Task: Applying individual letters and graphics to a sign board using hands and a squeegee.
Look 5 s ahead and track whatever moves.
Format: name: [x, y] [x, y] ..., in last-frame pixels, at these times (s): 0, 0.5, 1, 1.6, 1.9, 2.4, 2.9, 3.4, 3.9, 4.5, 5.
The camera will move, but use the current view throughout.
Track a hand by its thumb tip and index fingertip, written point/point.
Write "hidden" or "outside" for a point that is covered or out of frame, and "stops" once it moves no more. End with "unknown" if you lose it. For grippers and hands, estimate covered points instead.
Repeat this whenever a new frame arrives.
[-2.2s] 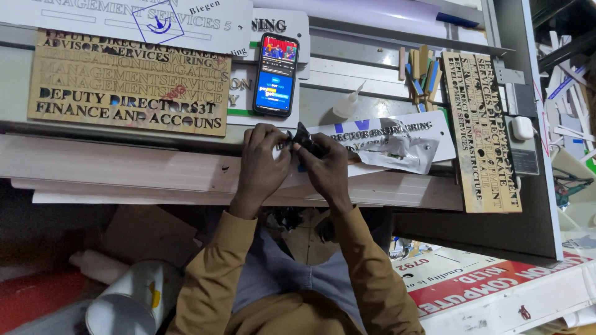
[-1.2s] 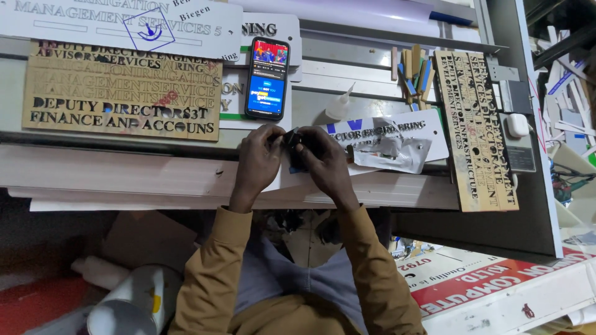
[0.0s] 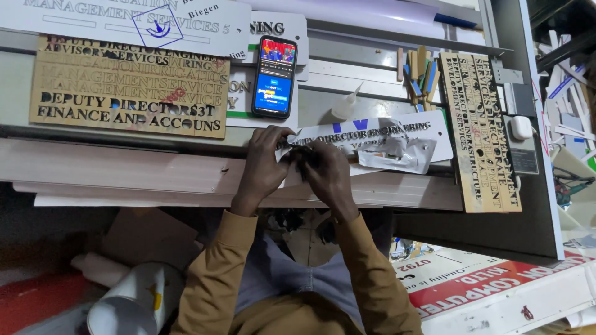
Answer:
black and silver vinyl film: [348, 154] [351, 151] [352, 151] [356, 150] [355, 150] [347, 150] [346, 150] [351, 148] [361, 148] [360, 149] [362, 145]
left hand: [292, 157]/[294, 136] [292, 155]/[296, 136] [293, 155]/[296, 137] [300, 154]/[299, 136] [303, 153]/[298, 137] [298, 145]/[297, 134] [297, 142]/[300, 133] [307, 130]/[310, 130] [303, 146]/[318, 128] [303, 156]/[313, 127] [302, 153]/[312, 128]
right hand: [293, 157]/[300, 152] [299, 151]/[302, 152] [306, 148]/[310, 149] [316, 149]/[319, 149] [332, 147]/[334, 139] [314, 164]/[314, 135] [309, 164]/[309, 136] [316, 156]/[322, 128] [318, 138]/[317, 131] [322, 138]/[322, 135] [332, 142]/[340, 117]

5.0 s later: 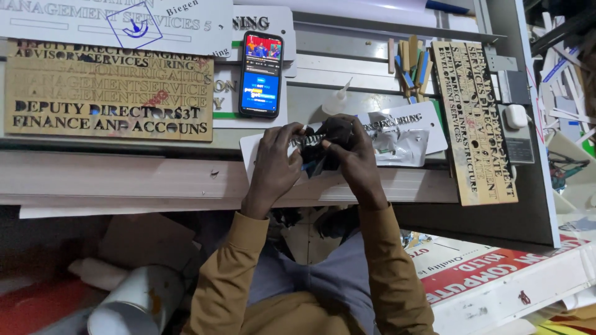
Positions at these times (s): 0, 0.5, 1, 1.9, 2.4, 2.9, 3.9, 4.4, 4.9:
black and silver vinyl film: [354, 142] [351, 139] [354, 139] [366, 142] stops
left hand: [293, 153]/[302, 127] [296, 155]/[303, 127] [295, 154]/[303, 126] [296, 148]/[305, 127] [308, 155]/[309, 125] [310, 154]/[310, 127] [312, 151]/[311, 129] [313, 149]/[311, 137] [313, 150]/[310, 138]
right hand: [322, 142]/[330, 115] [325, 140]/[340, 108] [342, 137]/[361, 106] [419, 116]/[420, 109] [323, 131]/[323, 127] [335, 126]/[335, 128] [318, 164]/[332, 153] [336, 150]/[338, 152] [353, 159]/[350, 143]

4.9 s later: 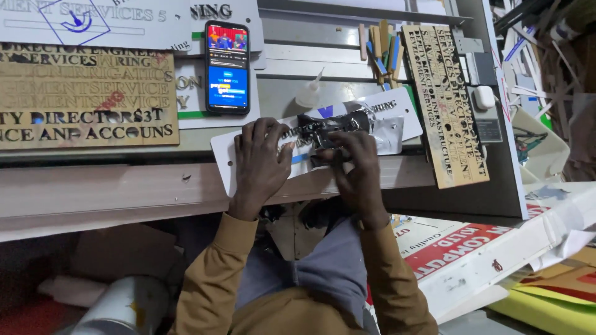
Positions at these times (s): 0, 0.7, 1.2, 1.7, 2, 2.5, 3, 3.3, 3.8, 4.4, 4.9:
left hand: [290, 146]/[286, 134] [291, 146]/[287, 134] [290, 144]/[288, 133] [290, 144]/[288, 133] [291, 145]/[288, 133] [293, 145]/[288, 133] [291, 144]/[288, 133] [292, 145]/[289, 133] [292, 145]/[288, 133] [300, 145]/[303, 126] [304, 149]/[298, 121]
right hand: [331, 152]/[328, 137] [329, 151]/[321, 152] [311, 158]/[309, 154] [312, 154]/[314, 154] [311, 153]/[317, 153] [324, 167]/[322, 166] [309, 157]/[312, 157] [310, 155]/[312, 156] [332, 179]/[334, 179] [312, 158]/[321, 149] [354, 130]/[347, 133]

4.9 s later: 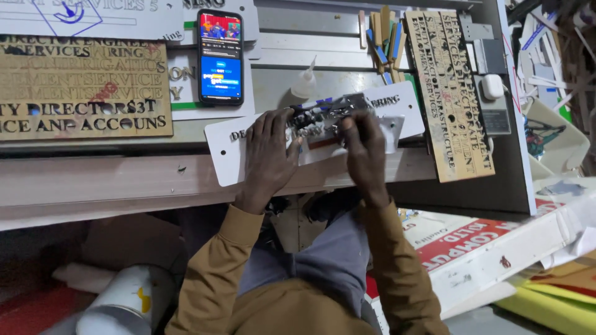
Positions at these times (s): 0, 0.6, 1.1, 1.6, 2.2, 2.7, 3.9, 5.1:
black and silver vinyl film: [341, 117] [351, 117] [352, 115] [354, 113] [348, 114] [347, 116] [344, 112] [341, 110]
left hand: [300, 140]/[293, 111] [311, 145]/[310, 144] [312, 137]/[314, 139] [315, 132]/[316, 132] [319, 130]/[321, 115] [313, 148]/[309, 109] [313, 149]/[306, 99] [312, 149]/[303, 102]
right hand: [349, 119]/[343, 122] [356, 116]/[354, 114] [349, 118]/[345, 119] [346, 120]/[349, 109] [325, 136]/[325, 129] [327, 133]/[327, 131] [324, 127]/[314, 116] [316, 125]/[312, 122]

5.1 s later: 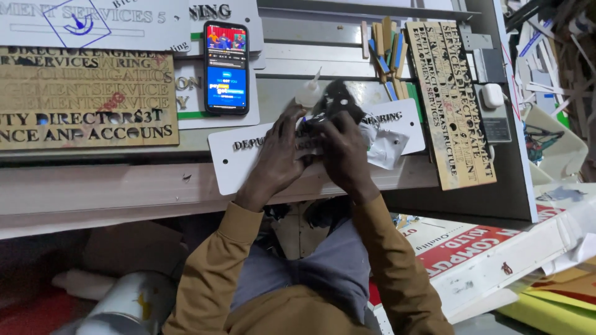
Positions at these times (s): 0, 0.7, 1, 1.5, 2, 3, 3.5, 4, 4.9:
black and silver vinyl film: [345, 121] [346, 120] [344, 121] [344, 121] [347, 121] [346, 124] [345, 123] [347, 122] [358, 127]
left hand: [315, 158]/[308, 112] [304, 159]/[311, 111] [298, 132]/[304, 112] [297, 122]/[303, 120] [300, 120]/[305, 117] [306, 140]/[311, 124] [317, 147]/[312, 124] [316, 148]/[311, 126] [316, 148]/[316, 129]
right hand: [320, 135]/[316, 132] [313, 119]/[312, 120] [320, 123]/[319, 118] [320, 119]/[317, 118] [321, 119]/[319, 119] [317, 123]/[318, 117] [320, 122]/[323, 118] [327, 118]/[328, 117] [370, 123]/[371, 122]

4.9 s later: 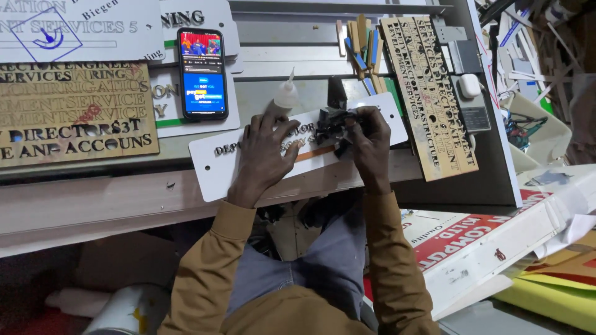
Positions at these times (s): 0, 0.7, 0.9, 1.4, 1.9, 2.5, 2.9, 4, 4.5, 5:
black and silver vinyl film: [337, 124] [338, 123] [332, 123] [328, 122] [332, 116] [336, 114] [341, 112] [344, 115] [403, 104] [442, 158]
left hand: [298, 147]/[297, 128] [311, 143]/[317, 136] [310, 140]/[317, 132] [308, 145]/[317, 121] [309, 148]/[314, 124] [310, 149]/[314, 124] [309, 148]/[315, 127] [311, 148]/[312, 126] [310, 146]/[315, 129] [331, 166]/[321, 125]
right hand: [348, 119]/[349, 118] [343, 133]/[337, 121] [322, 147]/[323, 127] [327, 135]/[329, 127] [338, 130]/[337, 124] [337, 129]/[336, 119] [348, 119]/[345, 114] [353, 117]/[349, 116] [426, 103]/[428, 96] [468, 151]/[464, 142]

